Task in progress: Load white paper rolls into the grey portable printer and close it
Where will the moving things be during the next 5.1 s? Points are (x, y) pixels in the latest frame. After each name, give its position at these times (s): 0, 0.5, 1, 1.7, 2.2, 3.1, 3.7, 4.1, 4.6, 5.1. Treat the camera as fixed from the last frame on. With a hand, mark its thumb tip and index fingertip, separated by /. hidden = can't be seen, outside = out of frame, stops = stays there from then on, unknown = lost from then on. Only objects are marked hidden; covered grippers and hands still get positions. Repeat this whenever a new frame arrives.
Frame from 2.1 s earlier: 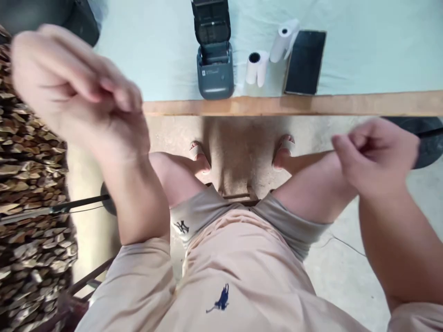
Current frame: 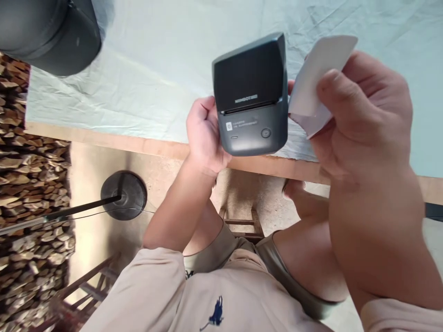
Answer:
grey portable printer: (251, 101) (274, 116) (278, 119) (285, 124) (290, 124) (263, 112) (267, 116) (282, 124) (269, 126) (234, 94)
thin white paper roll with wide black core: (318, 83) (343, 126) (370, 83) (296, 120) (294, 139) (269, 151) (265, 142) (294, 129) (315, 119) (314, 96)
left hand: (216, 96)/(240, 102) (242, 109)/(260, 112) unknown
right hand: (330, 77)/(304, 69) (336, 154)/(318, 114) (355, 116)/(391, 47) (321, 123)/(304, 107) (395, 100)/(398, 34) (298, 118)/(309, 57) (303, 134)/(339, 59) (315, 125)/(310, 108) (327, 131)/(328, 87) (292, 119)/(298, 92)

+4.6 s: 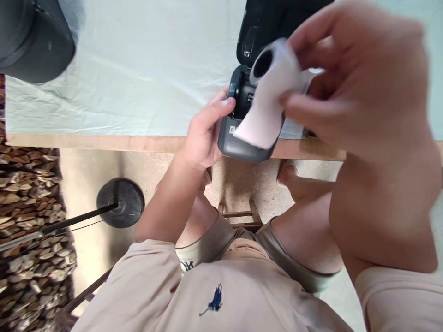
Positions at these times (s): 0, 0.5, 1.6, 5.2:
grey portable printer: (248, 109) (210, 82) (235, 90) hidden
thin white paper roll with wide black core: (273, 83) (280, 69) (273, 90) hidden
left hand: (233, 96)/(250, 84) (181, 76)/(208, 75) (216, 82)/(229, 67) unknown
right hand: (291, 99)/(285, 54) (267, 98)/(268, 70) unknown

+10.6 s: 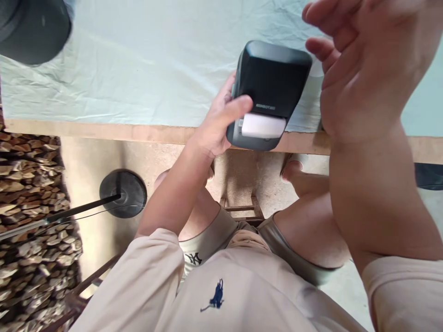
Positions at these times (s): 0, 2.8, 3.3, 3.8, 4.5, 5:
grey portable printer: (268, 95) (230, 74) (243, 79) (246, 88) stops
thin white paper roll with wide black core: (263, 125) (291, 82) (298, 74) hidden hidden hidden
thick white paper roll with narrow core: (306, 69) (306, 69) (327, 37) (260, 55) (265, 80) (248, 91)
left hand: (249, 97)/(260, 67) (173, 55)/(221, 58) (185, 64)/(223, 70) (244, 96)/(242, 65) (239, 83)/(246, 61) (248, 97)/(246, 66)
right hand: outside (280, 102)/(293, 57) (315, 59)/(324, 21) (277, 84)/(276, 1) (272, 86)/(267, 71) (279, 72)/(270, 78)

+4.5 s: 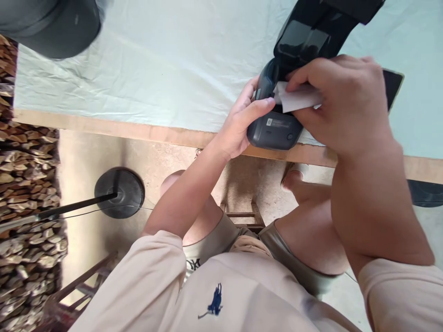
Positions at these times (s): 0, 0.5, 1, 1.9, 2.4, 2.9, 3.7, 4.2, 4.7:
grey portable printer: (278, 101) (280, 101) (290, 105) (278, 97) (280, 98) (285, 103) (284, 100) (290, 118) (276, 97)
thick white paper roll with narrow core: (296, 96) (283, 104) (287, 130) (273, 121) (273, 120) (274, 125) (286, 99) (294, 124) (400, 51)
left hand: (270, 96)/(279, 77) (279, 109)/(280, 82) (278, 123)/(279, 68) (242, 97)/(245, 101) (247, 97)/(255, 101) (251, 84)/(259, 90) (250, 81)/(255, 94) (281, 114)/(300, 90) (251, 94)/(264, 85)
right hand: (299, 101)/(296, 88) (320, 92)/(305, 95) (335, 75)/(346, 20) (368, 79)/(355, 55) unknown

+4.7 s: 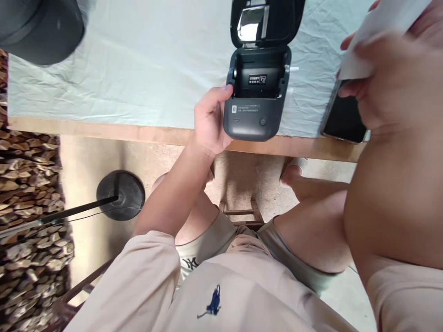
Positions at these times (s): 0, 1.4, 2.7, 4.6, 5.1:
thick white paper roll with narrow core: (377, 32) (305, 76) hidden hidden hidden
left hand: (230, 88)/(244, 78) (229, 90)/(242, 68) unknown

